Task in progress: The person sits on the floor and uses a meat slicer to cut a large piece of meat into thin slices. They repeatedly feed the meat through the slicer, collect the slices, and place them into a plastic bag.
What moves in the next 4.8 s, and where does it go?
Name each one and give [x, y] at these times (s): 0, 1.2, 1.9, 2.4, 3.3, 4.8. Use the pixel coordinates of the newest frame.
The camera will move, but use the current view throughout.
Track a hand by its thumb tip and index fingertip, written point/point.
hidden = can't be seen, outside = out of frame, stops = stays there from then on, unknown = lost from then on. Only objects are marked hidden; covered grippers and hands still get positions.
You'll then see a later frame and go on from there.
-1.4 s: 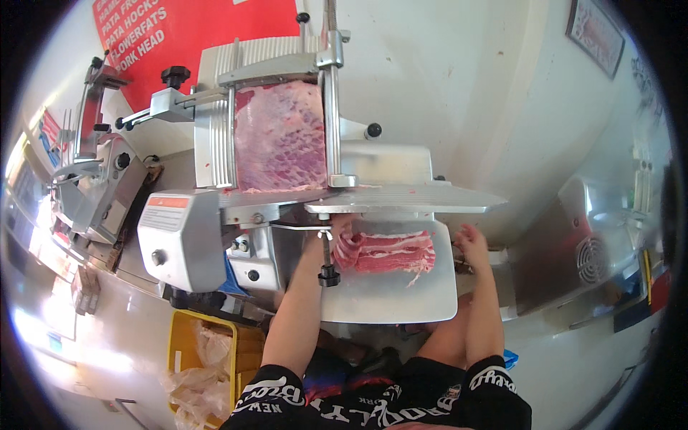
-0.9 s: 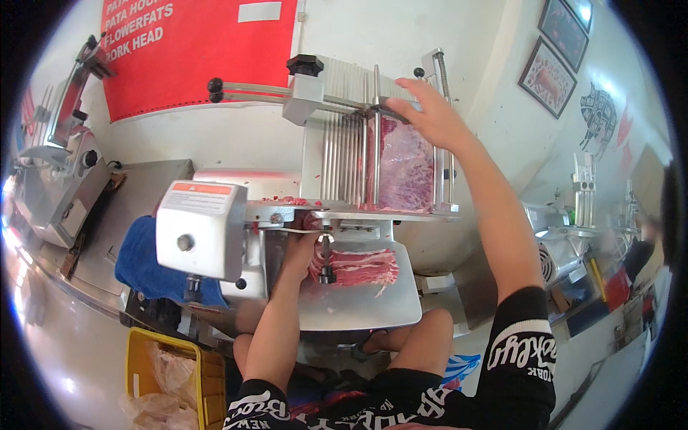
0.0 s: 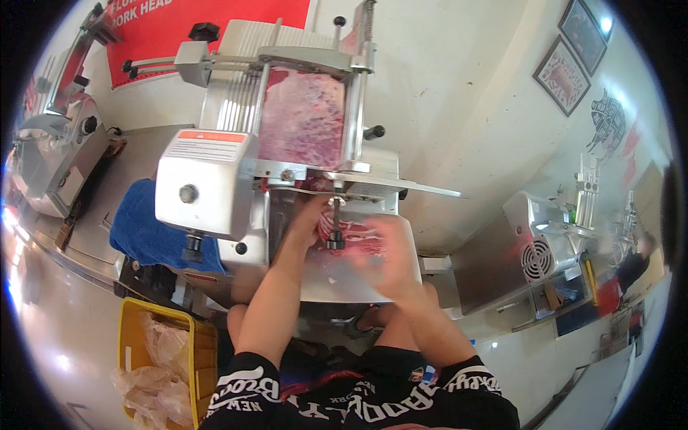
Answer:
left hand: [327, 190]/[325, 186] [303, 189]/[305, 183] [284, 176]/[292, 172] [300, 183]/[296, 175] [284, 177]/[287, 173] [384, 190]/[361, 176]
right hand: [357, 246]/[374, 221] [300, 230]/[302, 218] [302, 225]/[317, 174] [303, 216]/[303, 195] [306, 225]/[318, 177] [382, 241]/[385, 199]

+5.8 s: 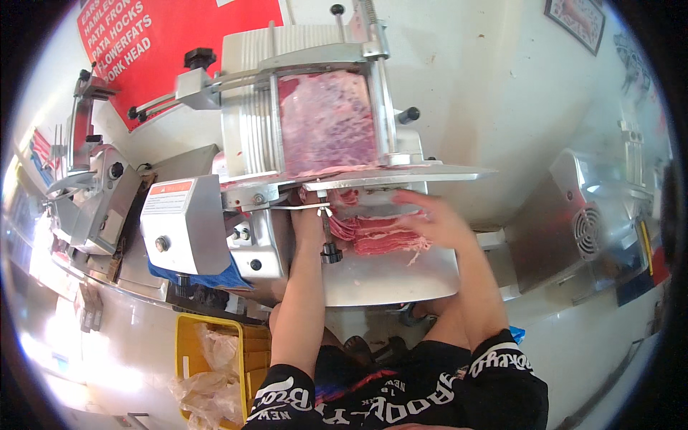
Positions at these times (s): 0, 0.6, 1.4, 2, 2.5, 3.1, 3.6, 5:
thick stack of meat slices: [378, 234] [378, 234] [412, 227] [401, 230] [408, 227] [408, 231] [400, 235] [400, 235]
left hand: [315, 183]/[311, 175] [337, 208]/[321, 180] [397, 243]/[399, 177] [381, 241]/[382, 199] [392, 245]/[400, 204] [391, 238]/[389, 201] [337, 168]/[335, 167] [342, 272]/[342, 254]
right hand: [407, 219]/[406, 186] [426, 243]/[424, 235] [406, 219]/[404, 192] [453, 216]/[469, 196] [480, 329]/[484, 324] [468, 254]/[474, 251] [466, 265]/[469, 255] [444, 303]/[444, 295]

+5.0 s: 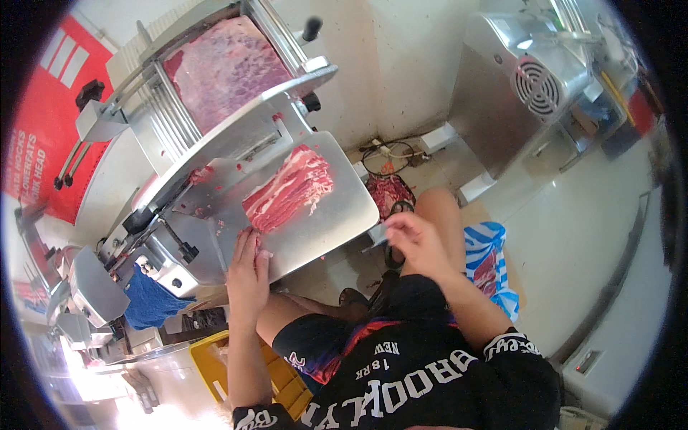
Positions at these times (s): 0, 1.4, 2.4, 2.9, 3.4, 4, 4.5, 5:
thick stack of meat slices: [288, 189] [288, 189] [556, 255] [461, 265] [481, 270] [481, 269] [480, 284] [475, 280]
blue and white striped plastic bag: [490, 269] [490, 269] [490, 269] [493, 264] [471, 253] [483, 263] [486, 268] [485, 270]
left hand: [261, 250]/[255, 232] [281, 209]/[269, 184] [474, 251]/[469, 219] [468, 231]/[466, 235] [482, 234]/[481, 235] [475, 237]/[472, 242] [477, 237]/[474, 241] [477, 234]/[477, 236]
right hand: [388, 234]/[386, 226] [407, 152]/[409, 145] [537, 255]/[554, 247] [454, 277]/[461, 264] [494, 265]/[486, 260] [478, 266]/[491, 278] [488, 284]/[491, 293] [484, 277]/[500, 284]

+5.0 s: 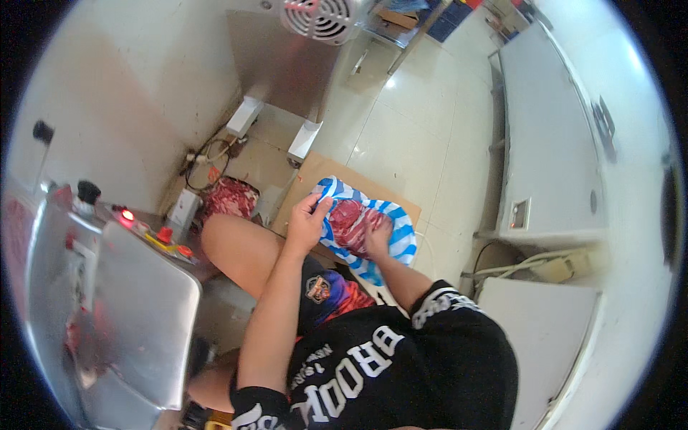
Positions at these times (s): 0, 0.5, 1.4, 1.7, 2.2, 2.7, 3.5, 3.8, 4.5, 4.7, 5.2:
blue and white striped plastic bag: [364, 228] [366, 224] [345, 205] stops
left hand: [334, 200]/[334, 200] [331, 199]/[333, 197] [255, 342]/[234, 335] [266, 372]/[246, 369] [283, 372]/[266, 365] unknown
right hand: [367, 220]/[387, 215] [338, 227]/[344, 220] [352, 150]/[350, 148] [283, 184]/[271, 168] [163, 241]/[146, 223] unknown

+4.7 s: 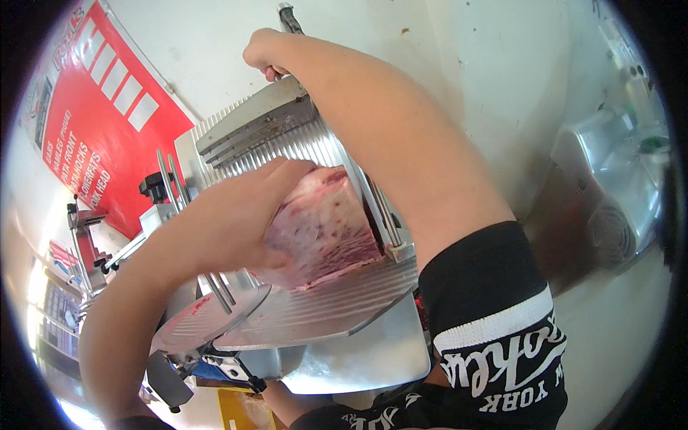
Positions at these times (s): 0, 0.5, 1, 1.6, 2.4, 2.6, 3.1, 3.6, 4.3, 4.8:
large block of raw meat: [317, 228] [288, 225] [319, 229] [305, 233] stops
slicer's metal pusher plate with handle: [256, 119] [261, 126] [262, 128] [264, 129] [182, 245] stops
slicer's sliding side guide rods: [131, 247] [131, 247] [131, 247] [131, 247] [184, 206] [191, 199] [136, 243] stops
black star-shaped locking knob: [156, 186] [156, 186] [156, 186] [156, 186] [185, 162] [207, 149] [191, 149] [135, 207] stops
left hand: [286, 261]/[308, 173] [265, 247]/[297, 225] [266, 238]/[308, 228] [99, 234]/[92, 216] [128, 212]/[157, 234] [132, 210]/[160, 234] [126, 250]/[132, 231] [285, 367]/[309, 352] [262, 296]/[273, 286] [333, 322]/[335, 302]
right hand: [259, 60]/[257, 64] [262, 66]/[262, 72] [272, 68]/[272, 75] [264, 64]/[269, 68] [153, 184]/[160, 168] [179, 187]/[185, 182] [148, 203]/[157, 158] [436, 304]/[433, 305] [410, 298]/[410, 302] [368, 301]/[372, 281]

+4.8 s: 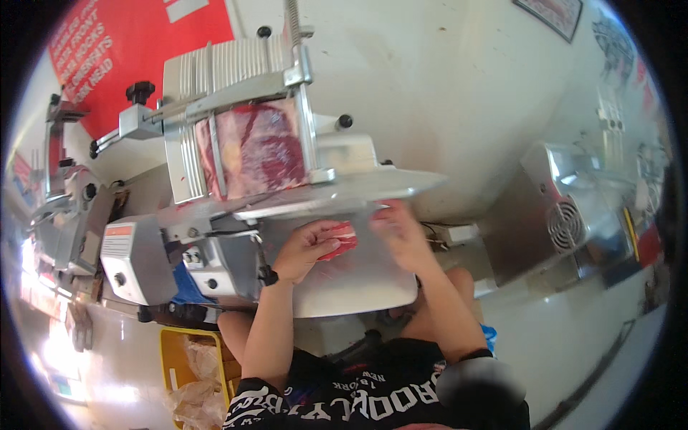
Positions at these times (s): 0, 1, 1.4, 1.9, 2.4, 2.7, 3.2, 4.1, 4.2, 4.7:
small stack of thin meat slices: [338, 240] [354, 242] [354, 240] [342, 243] [334, 244] [338, 235] [329, 245] [336, 243] [329, 245] [334, 247]
left hand: [337, 242]/[340, 223] [285, 203]/[288, 193] [336, 237]/[334, 222] [266, 193]/[278, 191] [290, 218]/[290, 197] [325, 231]/[322, 219] [247, 189]/[267, 181] [304, 230]/[299, 218] [271, 205]/[279, 194] [257, 218]/[270, 212]
right hand: [378, 224]/[381, 209] [372, 234]/[376, 216] [373, 232]/[376, 215] [361, 242]/[362, 230] [346, 228]/[354, 207] [354, 220]/[357, 206] [351, 237]/[350, 227] [363, 232]/[365, 216] [354, 239]/[356, 224] [357, 242]/[360, 220]

